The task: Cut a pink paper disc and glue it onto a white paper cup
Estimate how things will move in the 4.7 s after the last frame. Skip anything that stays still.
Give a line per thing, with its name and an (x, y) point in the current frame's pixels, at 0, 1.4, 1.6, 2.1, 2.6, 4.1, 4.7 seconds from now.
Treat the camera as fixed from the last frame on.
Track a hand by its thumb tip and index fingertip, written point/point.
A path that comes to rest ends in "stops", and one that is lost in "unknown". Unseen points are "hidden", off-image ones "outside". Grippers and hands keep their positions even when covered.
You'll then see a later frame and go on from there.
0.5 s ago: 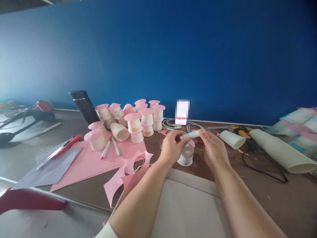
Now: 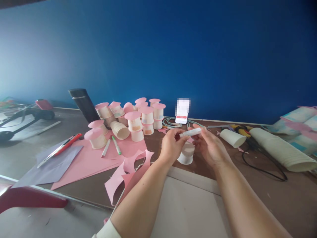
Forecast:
white and blue glue stick: (191, 132) (196, 133) (197, 133) (196, 133) (194, 133) (198, 132) (200, 132)
left hand: (188, 136)/(185, 134) (194, 155)/(186, 145) (191, 154)/(183, 137) (192, 156)/(185, 137) (191, 155)/(186, 138) (189, 156)/(184, 136) (191, 157)/(184, 134)
right hand: (200, 127)/(193, 126) (196, 129)/(193, 129) (198, 128)/(194, 128) (198, 128)/(194, 127) (195, 129)/(193, 123) (196, 130)/(198, 121) (200, 127)/(197, 128)

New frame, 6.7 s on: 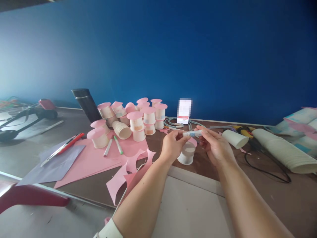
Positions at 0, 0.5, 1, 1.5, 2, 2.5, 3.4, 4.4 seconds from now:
white and blue glue stick: (193, 134) (194, 132) (197, 133) (196, 133) (196, 133) (200, 134) (194, 133) (191, 133)
left hand: (189, 136)/(187, 135) (190, 134)/(186, 133) (194, 158)/(183, 135) (192, 155)/(185, 138) (191, 155)/(185, 134) (191, 157)/(181, 133) (193, 138)/(189, 135) (190, 136)/(188, 134)

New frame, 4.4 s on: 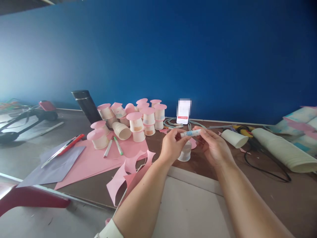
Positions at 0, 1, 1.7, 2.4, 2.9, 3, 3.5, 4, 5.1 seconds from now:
white and blue glue stick: (191, 134) (190, 133) (205, 131) (186, 135) (188, 136) (191, 135) (203, 130) (192, 131) (192, 131)
left hand: (190, 137)/(187, 135) (189, 136)/(186, 135) (197, 151)/(180, 129) (190, 153)/(186, 144) (191, 154)/(186, 145) (191, 154)/(185, 145) (197, 147)/(183, 130) (190, 134)/(186, 132) (189, 133)/(184, 133)
right hand: (200, 128)/(196, 128) (199, 129)/(196, 128) (205, 126)/(203, 129) (184, 135)/(183, 125) (186, 135)/(186, 132) (187, 135)/(188, 132) (206, 125)/(204, 129) (201, 127)/(198, 125) (202, 128)/(198, 125)

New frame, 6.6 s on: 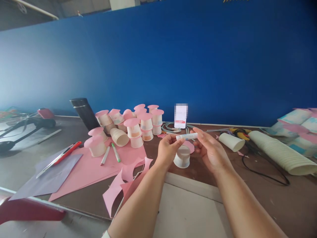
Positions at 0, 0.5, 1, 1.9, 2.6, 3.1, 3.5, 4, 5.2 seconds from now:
white and blue glue stick: (187, 136) (190, 136) (184, 142) (194, 137) (192, 135) stops
left hand: (186, 138)/(182, 139) (187, 136)/(183, 138) (190, 159)/(183, 152) (191, 161)/(181, 146) (187, 139)/(184, 136) (186, 139)/(183, 136) (186, 138)/(183, 136) (186, 137)/(183, 136) (185, 139)/(183, 139)
right hand: (197, 133)/(193, 131) (192, 135)/(189, 131) (183, 142)/(183, 140) (192, 134)/(190, 138) (196, 132)/(192, 131) (202, 130)/(199, 127) (202, 129)/(198, 135) (200, 131)/(197, 135) (198, 132)/(196, 133)

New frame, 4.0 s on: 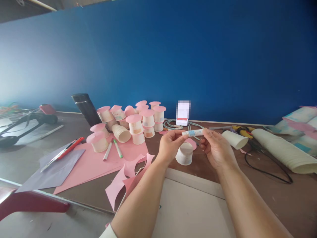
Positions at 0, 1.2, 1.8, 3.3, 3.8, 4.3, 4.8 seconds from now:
right hand: (204, 127)/(201, 131) (201, 129)/(199, 130) (202, 128)/(201, 131) (204, 128)/(198, 125) (204, 128)/(198, 127) unknown

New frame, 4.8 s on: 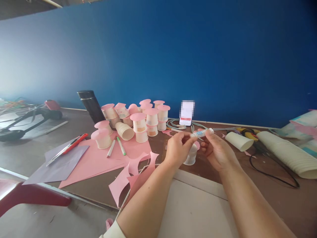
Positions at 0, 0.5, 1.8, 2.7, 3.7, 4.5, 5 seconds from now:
white and blue glue stick: (202, 133) (204, 133) (204, 134) (191, 140) (195, 141) (215, 132) (200, 136)
white paper cup: (191, 155) (191, 155) (191, 155) (190, 154) (190, 154) (188, 146) (186, 147)
left hand: (196, 137)/(193, 137) (196, 140)/(196, 131) (176, 140)/(175, 127) (192, 160)/(186, 149) (192, 161)/(186, 150) (194, 151)/(184, 143) (192, 150)/(180, 142)
right hand: (206, 129)/(200, 130) (211, 127)/(206, 130) (203, 131)/(201, 128) (191, 139)/(190, 139) (191, 140)/(194, 143) (215, 128)/(213, 127) (197, 135)/(198, 133)

